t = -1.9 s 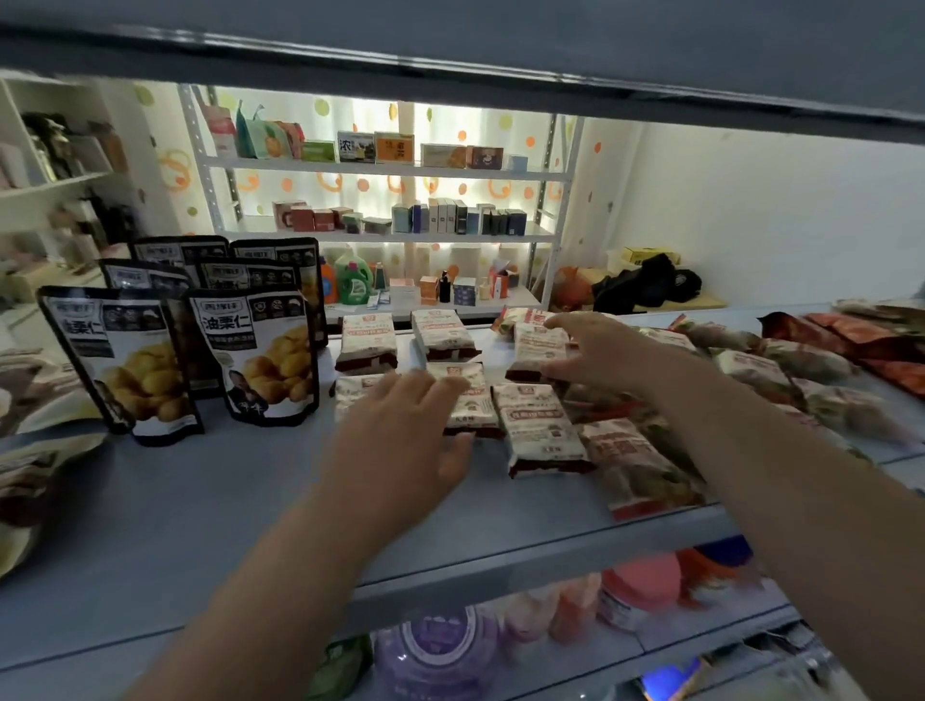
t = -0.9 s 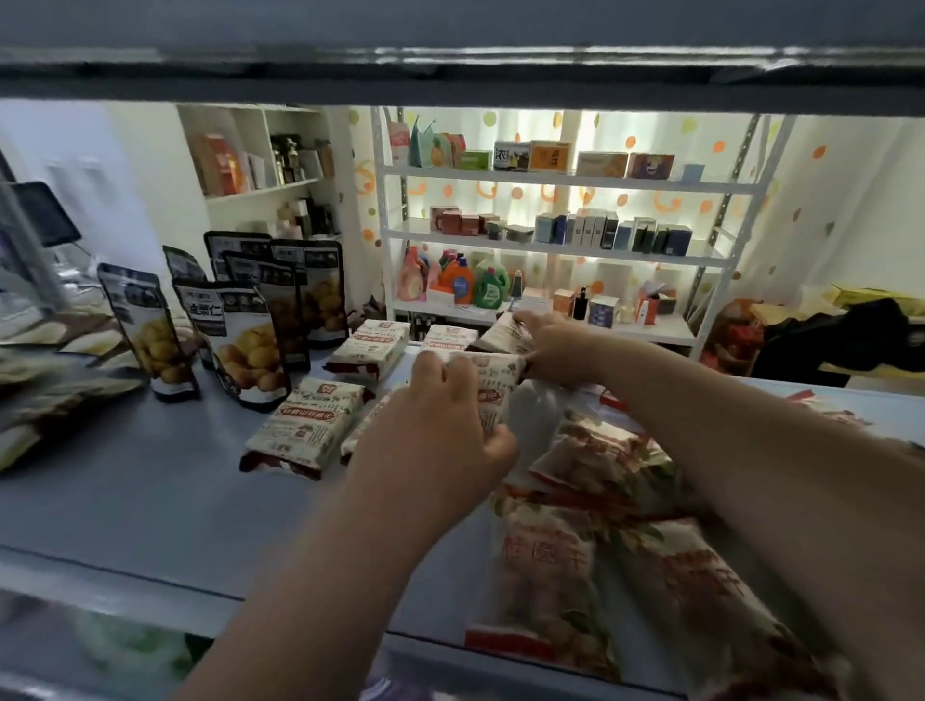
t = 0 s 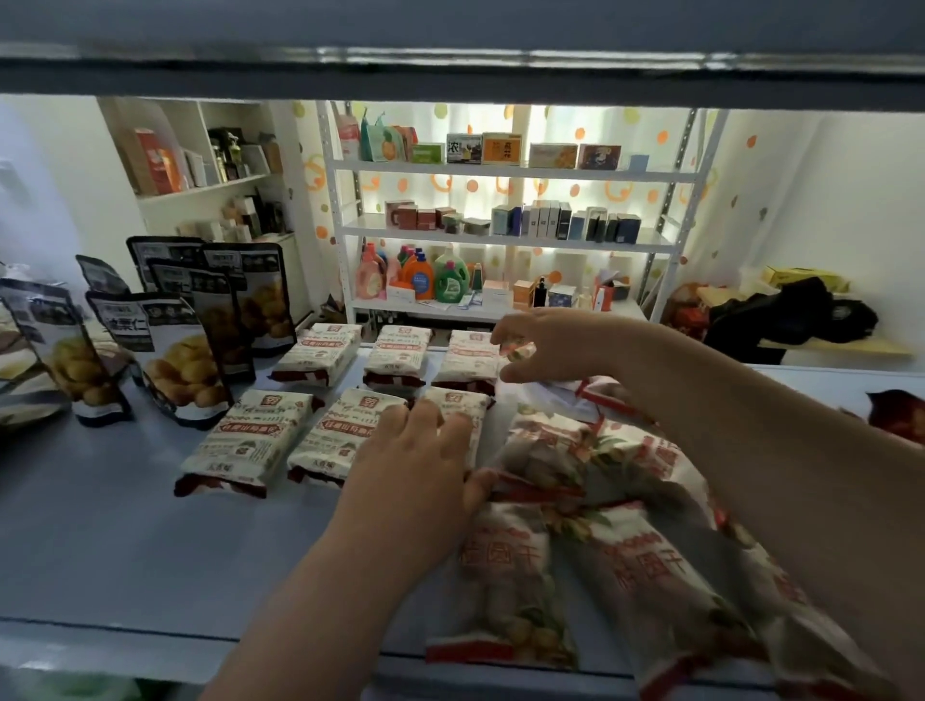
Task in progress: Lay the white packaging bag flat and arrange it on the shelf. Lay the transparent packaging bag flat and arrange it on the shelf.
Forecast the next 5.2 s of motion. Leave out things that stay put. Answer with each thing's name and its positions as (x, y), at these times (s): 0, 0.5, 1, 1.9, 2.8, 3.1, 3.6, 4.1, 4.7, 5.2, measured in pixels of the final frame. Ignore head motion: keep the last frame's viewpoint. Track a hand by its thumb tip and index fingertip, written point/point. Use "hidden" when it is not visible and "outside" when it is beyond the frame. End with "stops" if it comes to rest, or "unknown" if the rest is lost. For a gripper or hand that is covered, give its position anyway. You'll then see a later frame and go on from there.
white snack bag: (455, 416) hidden hidden hidden (442, 434) stops
transparent dried longan bag: (533, 350) (533, 350) (551, 372) (571, 378) (548, 371) stops
transparent dried longan bag: hidden (628, 385) (638, 369) (611, 371) (627, 368) stops
transparent dried longan bag: (542, 452) (542, 452) (542, 452) (542, 452) (549, 436) (565, 441) (590, 454) (566, 451) stops
transparent dried longan bag: (643, 465) (643, 465) (643, 465) (643, 465) (679, 428) (645, 445) (642, 463) (663, 460) stops
transparent dried longan bag: (503, 581) (503, 581) (503, 581) (503, 581) (503, 581) (503, 581) (503, 581) (521, 583) (606, 599) (645, 631)
transparent dried longan bag: (653, 585) (653, 585) (653, 585) (653, 585) (653, 585) (653, 585) (653, 585) (641, 608) (724, 574) (688, 593)
left hand: (495, 463)/(469, 408) (560, 358)/(582, 325) (551, 363)/(569, 371) (577, 379)/(574, 347) (557, 414)/(524, 376) (558, 418)/(532, 388) (594, 440)/(572, 422) outside/(551, 577) (589, 654)/(613, 584) outside/(610, 579)
right hand: (498, 372)/(491, 337) (636, 388)/(643, 344) (644, 406)/(646, 341) (600, 377)/(605, 347) (685, 425)/(680, 419) (662, 450)/(648, 402) (646, 481)/(640, 412) outside/(648, 585) (789, 660)/(763, 561) outside/(715, 562)

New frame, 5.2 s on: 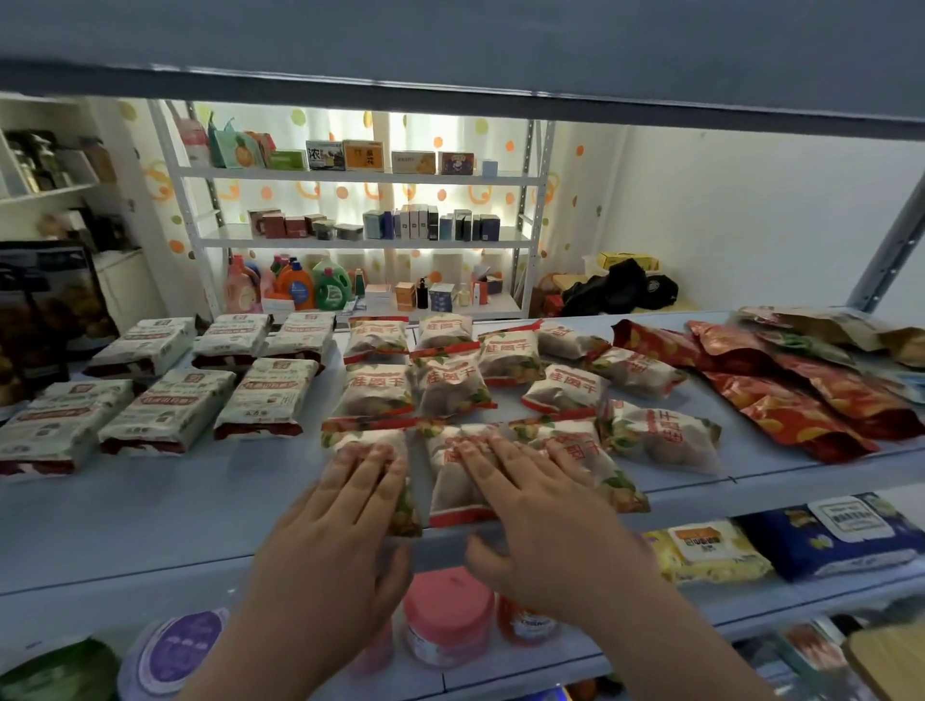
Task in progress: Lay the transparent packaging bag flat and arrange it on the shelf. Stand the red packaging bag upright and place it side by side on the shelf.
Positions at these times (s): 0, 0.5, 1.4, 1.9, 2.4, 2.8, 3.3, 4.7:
transparent dried longan bag: (373, 465) (473, 469) (473, 469) (473, 469) (473, 469) (473, 469) (473, 469) hidden
transparent dried longan bag: (460, 470) (478, 478) stops
transparent dried longan bag: (509, 354) (509, 354) (516, 335) (541, 331) (522, 324) stops
transparent dried longan bag: (569, 343) (560, 336) (550, 337) (573, 328) (582, 322) stops
transparent dried longan bag: (565, 390) (565, 390) (565, 390) (565, 390) (547, 385) (548, 378) (536, 373) (536, 373)
transparent dried longan bag: (636, 371) (636, 371) (636, 371) (636, 371) (602, 373) (587, 372) (606, 373) (606, 373)
red chestnut pouch: (658, 344) (658, 344) (658, 344) (658, 344) (658, 344) (658, 344) (658, 344) (686, 347)
left hand: (407, 545)/(395, 468) (508, 364)/(517, 322) (534, 345)/(518, 334) (559, 343)/(554, 328) (562, 372)/(552, 355) (555, 364)/(534, 337) (638, 497)/(628, 434) (698, 364)/(679, 335)
right hand: (465, 536)/(462, 435) (583, 334)/(569, 309) (555, 327)/(559, 324) (577, 318)/(567, 305) (602, 376)/(590, 353) (585, 368)/(585, 349) (666, 462)/(649, 411) (757, 328)/(747, 333)

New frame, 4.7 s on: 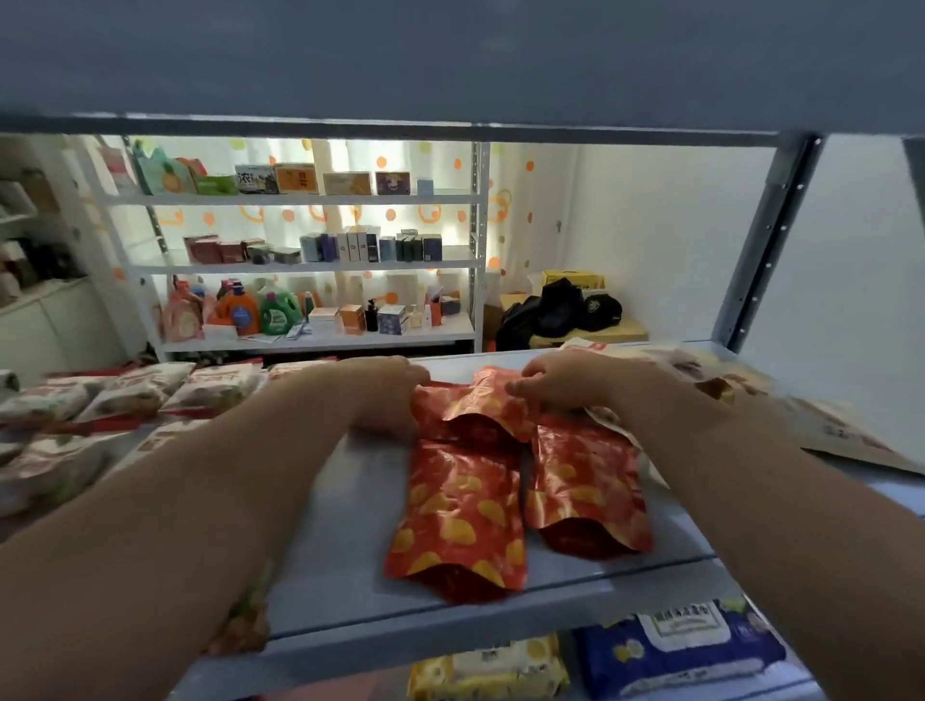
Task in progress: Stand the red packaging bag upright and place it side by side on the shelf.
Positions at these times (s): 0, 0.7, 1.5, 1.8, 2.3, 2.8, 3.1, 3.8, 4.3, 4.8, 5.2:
red chestnut pouch: (434, 408) (398, 399) (384, 332) (388, 328) (390, 303) stops
red chestnut pouch: (488, 405) (484, 376) (481, 328) (482, 326) (489, 299) stops
red chestnut pouch: (460, 516) (460, 516) (460, 516) (460, 516) (460, 516) (467, 519) (453, 505) (396, 393) (389, 381) (392, 377) (379, 379)
red chestnut pouch: (587, 487) (587, 487) (587, 487) (587, 487) (587, 487) (572, 485) (557, 481) (527, 380) (515, 373) (516, 373) (521, 368)
left hand: (420, 434)/(426, 392) (448, 378)/(442, 345) (357, 308)/(356, 276) (365, 314)/(361, 289) (401, 299)/(380, 266) (505, 499)/(420, 443) (479, 494)/(408, 444) (402, 401)/(345, 377) (416, 421)/(345, 372) (416, 422)/(334, 368) (527, 425)/(516, 357)
right hand: (501, 386)/(522, 386) (502, 378)/(496, 350) (496, 310)/(479, 277) (497, 308)/(482, 272) (517, 339)/(518, 296) (557, 476)/(592, 455) (541, 481)/(589, 419) (524, 399)/(537, 348) (527, 409)/(535, 357) (529, 407)/(537, 358) (608, 428)/(611, 368)

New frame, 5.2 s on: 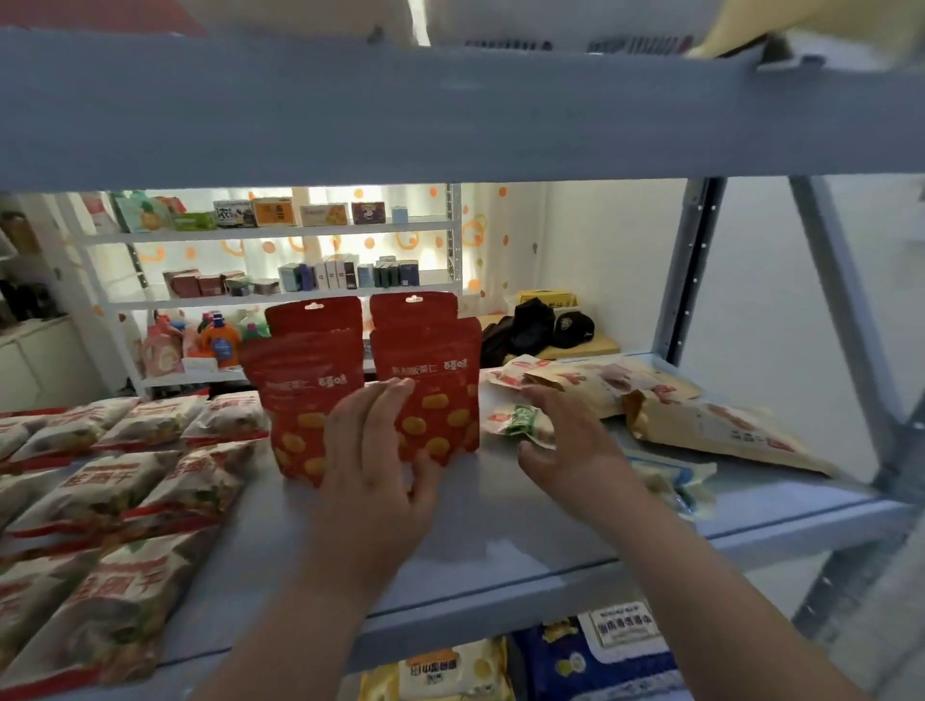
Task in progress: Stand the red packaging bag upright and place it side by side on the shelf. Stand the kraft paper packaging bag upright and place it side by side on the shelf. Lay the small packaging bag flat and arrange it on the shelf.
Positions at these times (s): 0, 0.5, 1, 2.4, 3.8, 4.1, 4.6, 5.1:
tall kraft paper pouch: (614, 382) (614, 382) (613, 386) (668, 327) (675, 305) (683, 311) stops
kraft paper pouch with white label: (723, 431) (706, 423) (713, 419) (756, 378) (737, 348) stops
small green and white packet: (520, 423) (520, 423) (520, 423) (520, 423) (520, 423) (520, 423) (556, 424) (572, 429)
left hand: (418, 443)/(399, 379) (607, 386)/(606, 350) (626, 376)/(584, 356) (657, 346)/(646, 318) (644, 370)/(652, 347) (610, 424)/(589, 396) (586, 440)/(582, 419) (581, 445)/(586, 411)
right hand: (517, 442)/(520, 385) (737, 407)/(752, 408) (741, 407)/(750, 432) (785, 374)/(768, 366) (785, 375)/(785, 353) (693, 399)/(674, 380) (511, 373)/(502, 360) (527, 385)/(518, 379)

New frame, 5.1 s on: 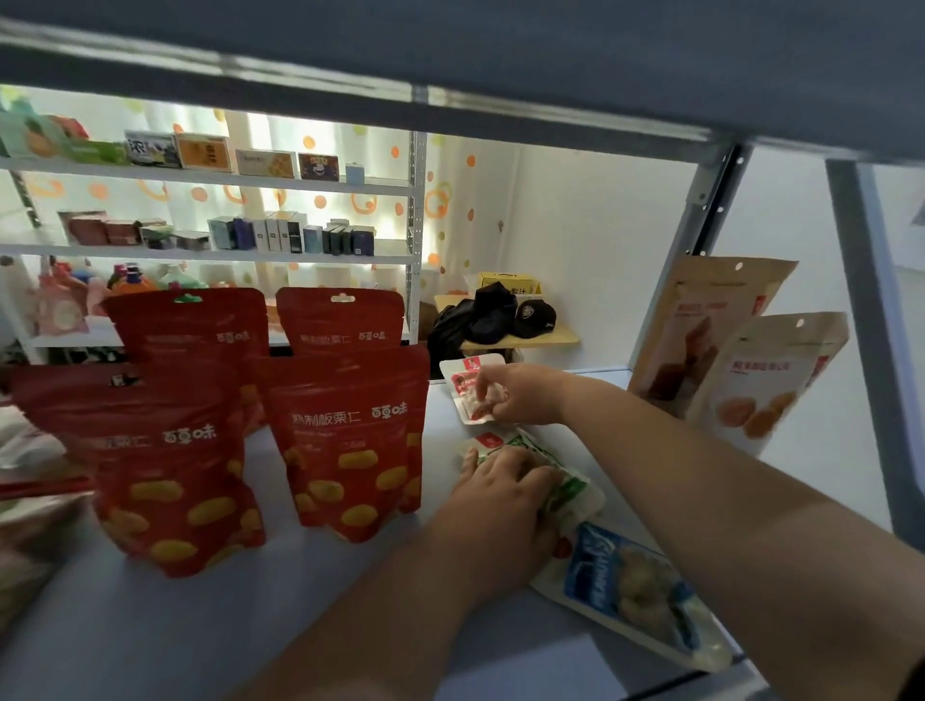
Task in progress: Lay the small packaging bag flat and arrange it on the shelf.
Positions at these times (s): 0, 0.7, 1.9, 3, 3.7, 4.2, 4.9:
tall kraft paper pouch: (699, 330) (699, 330) (699, 330) (706, 338) (718, 339) stops
kraft paper pouch with white label: (762, 390) (762, 390) (762, 390) (735, 402) (740, 402) (776, 398) (776, 398)
small red and white packet: (473, 386) (483, 390) (483, 390) (483, 390) (483, 390) (480, 386) (538, 384)
small green and white packet: (542, 480) (551, 468) (556, 497) (650, 480) (650, 480) (650, 480) (654, 463)
small blue and white packet: (633, 590) (592, 576) (570, 556) (572, 579) (572, 579) (536, 566) (609, 557)
left hand: (555, 513)/(562, 461) (524, 489)/(534, 470) (539, 494)/(537, 468) (628, 414)/(662, 415) (637, 417)/(668, 404) (519, 411)/(498, 382) (570, 413)/(546, 384)
right hand: (488, 410)/(477, 400) (629, 626)/(582, 547) (561, 604)/(570, 512) (765, 437)/(739, 431) (777, 438)/(752, 435) (563, 526)/(559, 455) (601, 545)/(585, 461)

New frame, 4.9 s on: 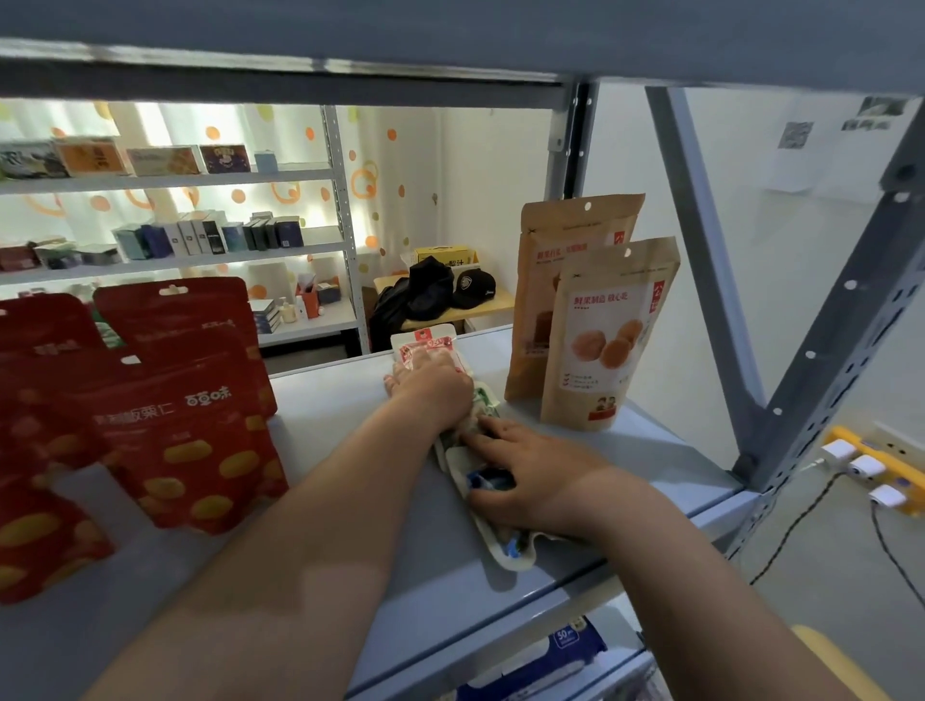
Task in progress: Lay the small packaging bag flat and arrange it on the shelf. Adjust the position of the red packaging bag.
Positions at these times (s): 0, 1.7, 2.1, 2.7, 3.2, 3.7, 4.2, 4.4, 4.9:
red chestnut pouch: (181, 315) (181, 315) (181, 315) (219, 323) (286, 309) (281, 299) (312, 299) (311, 298) (298, 299)
red chestnut pouch: (185, 441) (185, 441) (185, 441) (248, 419) (305, 404) (297, 403) (329, 403) (336, 401) (308, 409)
small red and white packet: (426, 350) (401, 360) stops
small green and white packet: (474, 408) (451, 418) stops
small blue and white packet: (494, 503) (516, 503) stops
left hand: (457, 374)/(436, 349) (377, 290)/(390, 278) (167, 296)/(185, 249) (222, 305)/(242, 283) (287, 290)/(296, 275) (294, 430)/(250, 377) (318, 457)/(309, 404) (323, 454)/(314, 402) (181, 429)/(154, 341)
right hand: (462, 493)/(458, 417) (369, 462)/(364, 418) (221, 413)/(229, 385) (302, 384)/(300, 381) (353, 374)/(356, 373) (319, 319)/(326, 311) (346, 316)/(345, 307) (346, 316)/(345, 306) (316, 245)/(303, 227)

